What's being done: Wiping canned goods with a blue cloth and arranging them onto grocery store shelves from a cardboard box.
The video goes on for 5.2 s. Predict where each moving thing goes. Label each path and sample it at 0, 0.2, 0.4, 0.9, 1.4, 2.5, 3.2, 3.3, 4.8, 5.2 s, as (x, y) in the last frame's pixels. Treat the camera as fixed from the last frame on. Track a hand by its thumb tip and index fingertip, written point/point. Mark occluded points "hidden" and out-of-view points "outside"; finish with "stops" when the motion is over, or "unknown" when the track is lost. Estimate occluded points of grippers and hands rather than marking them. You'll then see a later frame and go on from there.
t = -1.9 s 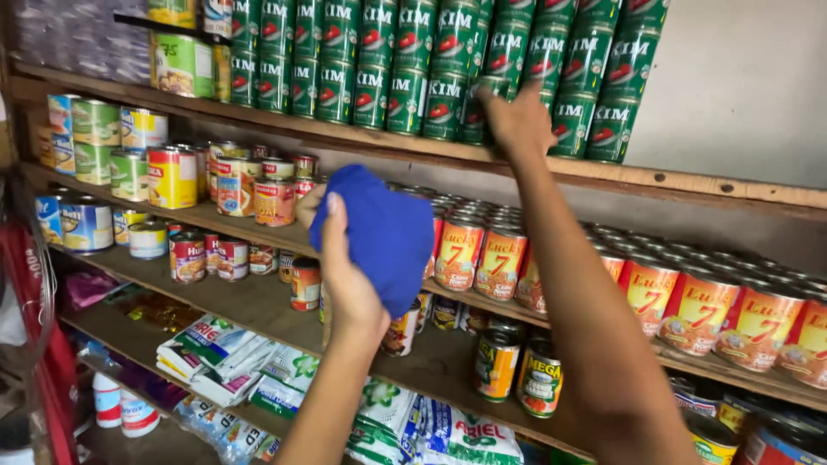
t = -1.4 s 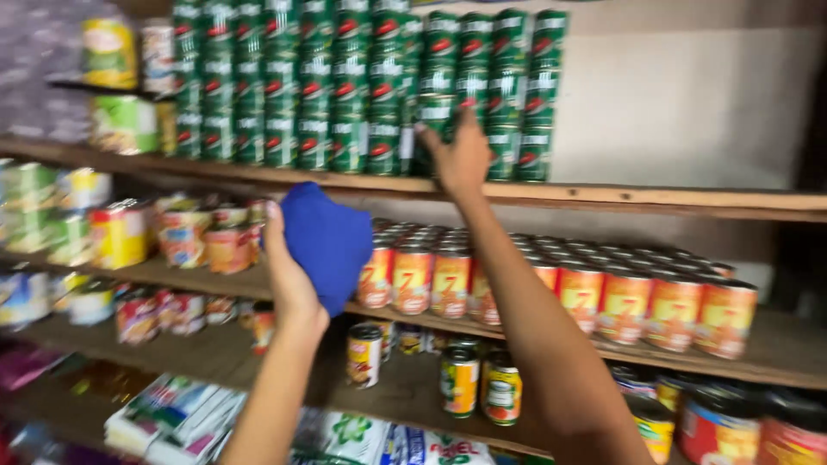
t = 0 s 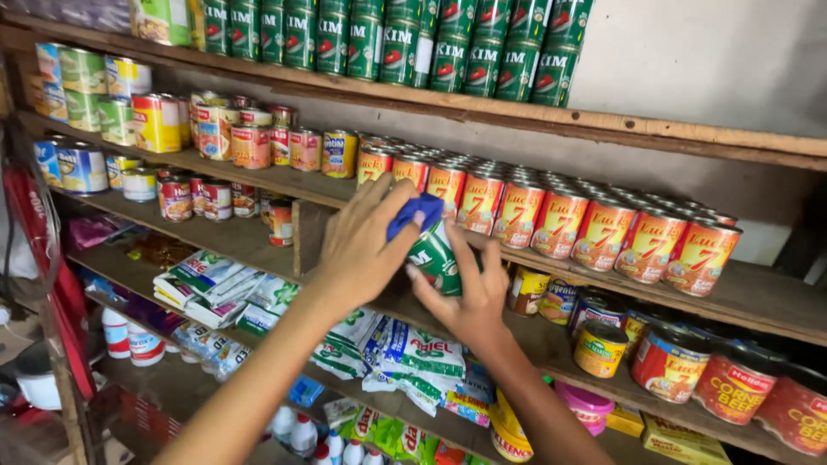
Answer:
blue cloth: (416, 214) (409, 223) (383, 254) (354, 300) (270, 411) outside outside outside outside outside
green KIM can: (435, 258) (417, 288) (416, 299) (397, 315) (316, 424) outside outside outside outside hidden
left hand: (418, 220)/(413, 208) (408, 233)/(409, 215) (385, 250)/(387, 238) (365, 299)/(367, 289) (261, 399)/(266, 388) outside outside outside outside outside
right hand: (413, 267)/(444, 225) (401, 298)/(426, 250) (394, 314)/(417, 261) (377, 328)/(396, 276) (300, 416)/(322, 365) outside outside outside outside outside

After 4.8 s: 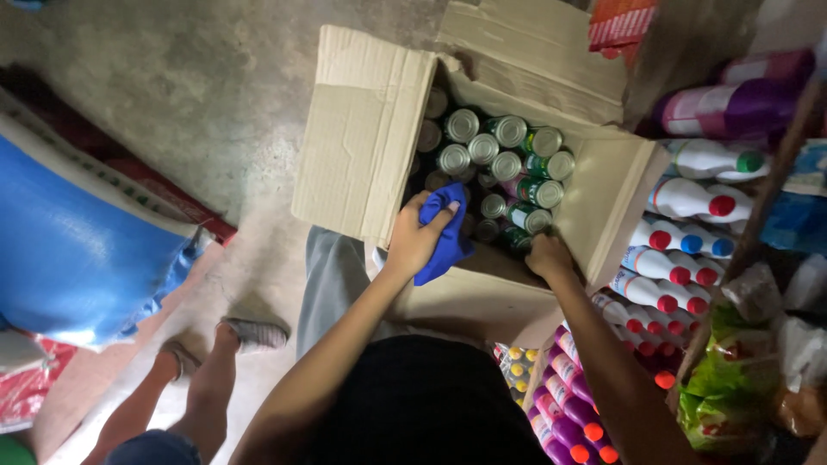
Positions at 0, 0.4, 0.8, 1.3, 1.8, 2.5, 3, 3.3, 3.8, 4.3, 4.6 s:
blue cloth: (443, 230) (467, 213) (643, 232) outside hidden hidden hidden hidden hidden hidden hidden
left hand: (456, 208)/(446, 208) (463, 175)/(452, 188) (709, 179)/(638, 172) unknown
right hand: (531, 256)/(536, 249) (569, 233)/(563, 210) (723, 330)/(728, 287) unknown

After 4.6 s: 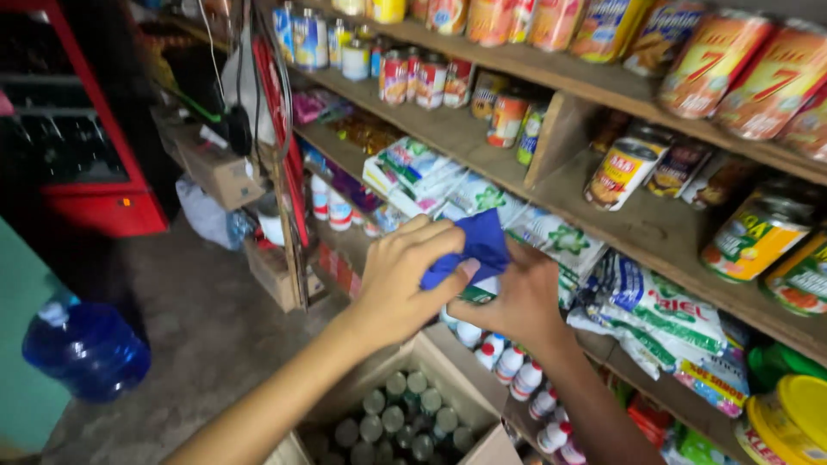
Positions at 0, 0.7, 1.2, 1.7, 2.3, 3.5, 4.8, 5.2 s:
blue cloth: (470, 249) (417, 356) (429, 441) outside outside outside outside outside
green KIM can: (481, 284) (443, 383) (465, 445) (510, 449) outside outside outside (442, 436)
left hand: (475, 271)/(460, 266) (429, 347)/(424, 342) (453, 433)/(445, 433) outside outside outside (400, 463)/outside (378, 455)/(365, 460)
right hand: (451, 268)/(472, 263) (432, 413)/(441, 356) outside/(454, 428) (537, 429)/(510, 406) outside/(593, 457) outside outside (448, 455)/(456, 416)

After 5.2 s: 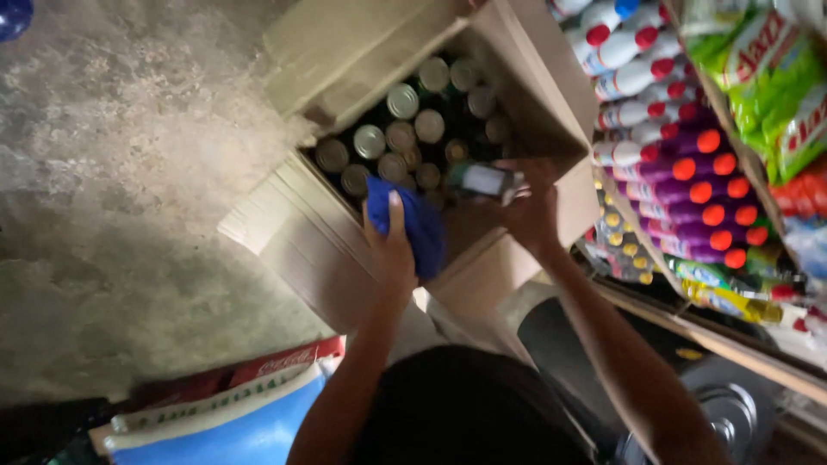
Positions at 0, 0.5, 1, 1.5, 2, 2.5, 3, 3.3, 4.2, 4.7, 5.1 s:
blue cloth: (408, 226) (383, 189) (356, 183) (237, 233) (282, 330) (314, 311) (319, 307) (352, 257) (368, 246) (361, 245) (365, 253)
green KIM can: (483, 181) (466, 132) (429, 121) (403, 150) (402, 155) (416, 166) (423, 175) (426, 181) hidden hidden hidden
left hand: (399, 186)/(380, 188) (371, 157)/(359, 148) (351, 152)/(331, 148) (208, 216)/(206, 211) (250, 323)/(254, 322) (295, 298)/(298, 297) (300, 298)/(298, 296) (370, 272)/(344, 246) (372, 257)/(355, 240) (370, 261)/(352, 230) (377, 270)/(353, 226)
right hand: (480, 200)/(503, 160) (487, 140)/(478, 133) (425, 115)/(422, 114) (402, 146)/(399, 141) (407, 151)/(391, 146) (426, 152)/(406, 159) (435, 176)/(411, 177) (431, 179)/(415, 178) (421, 175)/(404, 176) (402, 153)/(408, 115) (416, 160)/(405, 150)

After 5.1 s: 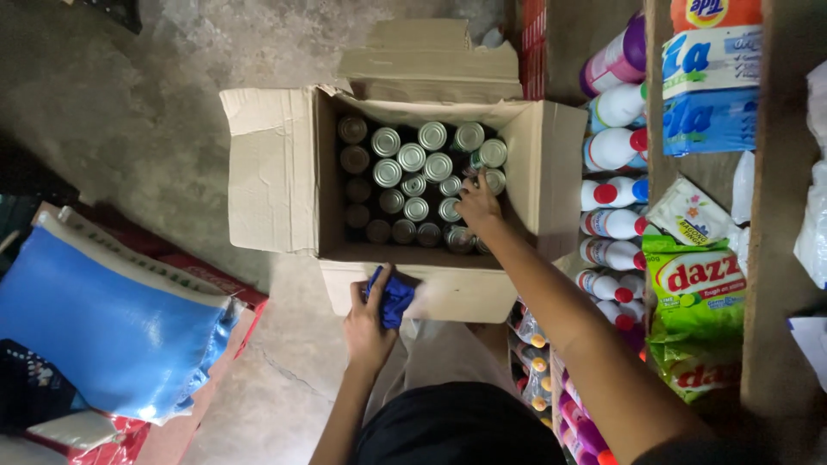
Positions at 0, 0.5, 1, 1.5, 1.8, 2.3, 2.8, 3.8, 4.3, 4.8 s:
blue cloth: (390, 297) (397, 265) outside hidden hidden hidden hidden outside (686, 233) (525, 276)
green KIM can: hidden hidden hidden hidden hidden hidden hidden outside (783, 241) (605, 309)
left hand: (394, 318)/(390, 267) (395, 247)/(392, 234) unknown
right hand: (473, 220)/(467, 208) (499, 193)/(502, 159) outside unknown

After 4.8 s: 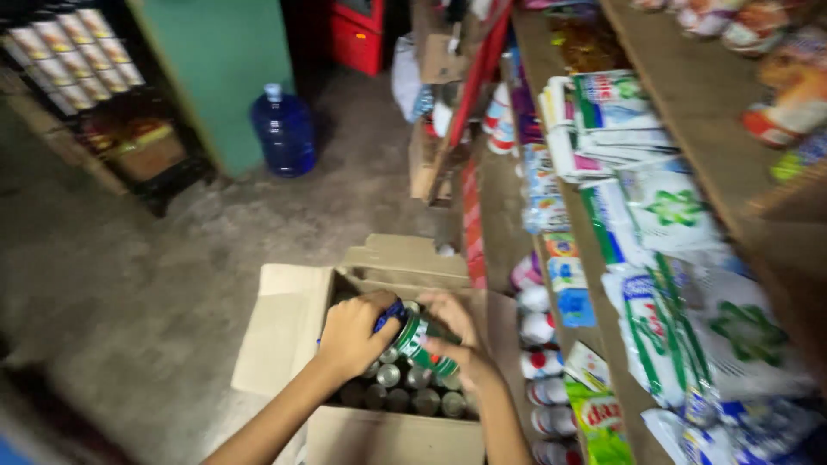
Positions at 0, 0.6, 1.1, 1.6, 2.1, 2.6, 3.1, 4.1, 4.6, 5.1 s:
blue cloth: (385, 316) (346, 366) (333, 394) (270, 407) (268, 360) (346, 340) (409, 293) (338, 311) (277, 365) (281, 373)
green KIM can: (428, 345) (364, 336) (390, 382) (349, 392) (341, 389) (405, 346) (448, 306) (434, 322) (423, 324) (407, 324)
left hand: (392, 320)/(393, 307) (357, 366)/(344, 357) (336, 380)/(334, 383) (293, 411)/(243, 403) (285, 359)/(273, 357) (349, 326)/(355, 322) (408, 269)/(413, 274) (328, 283)/(330, 295) (256, 345)/(270, 352) (263, 352)/(272, 362)
right hand: (425, 348)/(421, 297) (387, 329)/(365, 341) (396, 339)/(384, 347) (366, 372)/(335, 381) (351, 388)/(350, 373) (411, 355)/(415, 331) (470, 308)/(455, 298) (428, 335)/(431, 321) (424, 326)/(418, 321) (410, 326)/(399, 319)

